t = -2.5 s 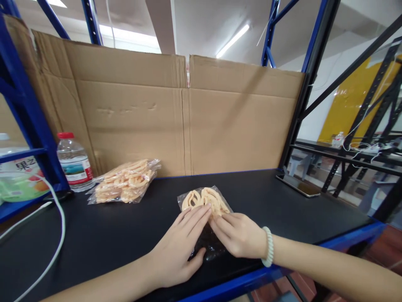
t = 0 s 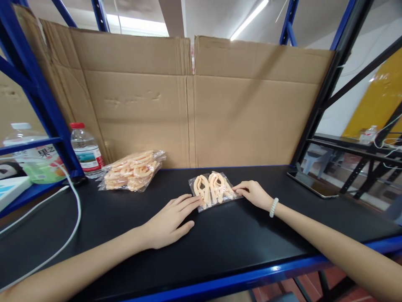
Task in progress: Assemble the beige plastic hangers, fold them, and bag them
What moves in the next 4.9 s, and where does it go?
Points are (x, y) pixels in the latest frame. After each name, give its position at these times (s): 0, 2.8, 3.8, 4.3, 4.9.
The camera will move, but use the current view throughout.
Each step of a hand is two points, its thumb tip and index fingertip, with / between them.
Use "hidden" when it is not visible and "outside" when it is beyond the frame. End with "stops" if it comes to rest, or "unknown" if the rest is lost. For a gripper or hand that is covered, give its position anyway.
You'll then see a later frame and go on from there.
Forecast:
clear bag of beige folded hangers: (213, 190) (233, 185) (250, 171) (259, 173) (259, 173)
clear bag of beige folded hangers: (135, 163) (135, 163) (135, 163) (135, 163) (129, 168)
left hand: (192, 221)/(205, 203) (241, 197)/(237, 179) unknown
right hand: (239, 190)/(231, 192) (234, 184)/(233, 177) (251, 173)/(250, 167) (229, 180)/(222, 180) (145, 156)/(148, 157)

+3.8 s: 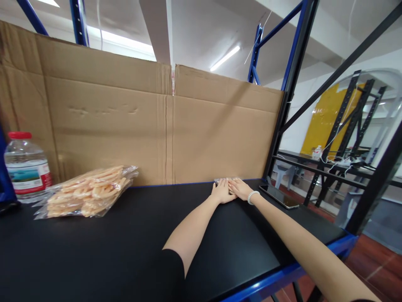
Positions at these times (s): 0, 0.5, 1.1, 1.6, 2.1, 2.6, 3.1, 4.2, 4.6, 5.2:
clear bag of beige folded hangers: (227, 187) (236, 188) stops
clear bag of beige folded hangers: (93, 182) (93, 182) (85, 190) (88, 190) (79, 189) (147, 199) (169, 224) (174, 220) (174, 219) (178, 215)
right hand: (228, 188)/(227, 182) (204, 197)/(198, 198) (111, 175)/(116, 175) unknown

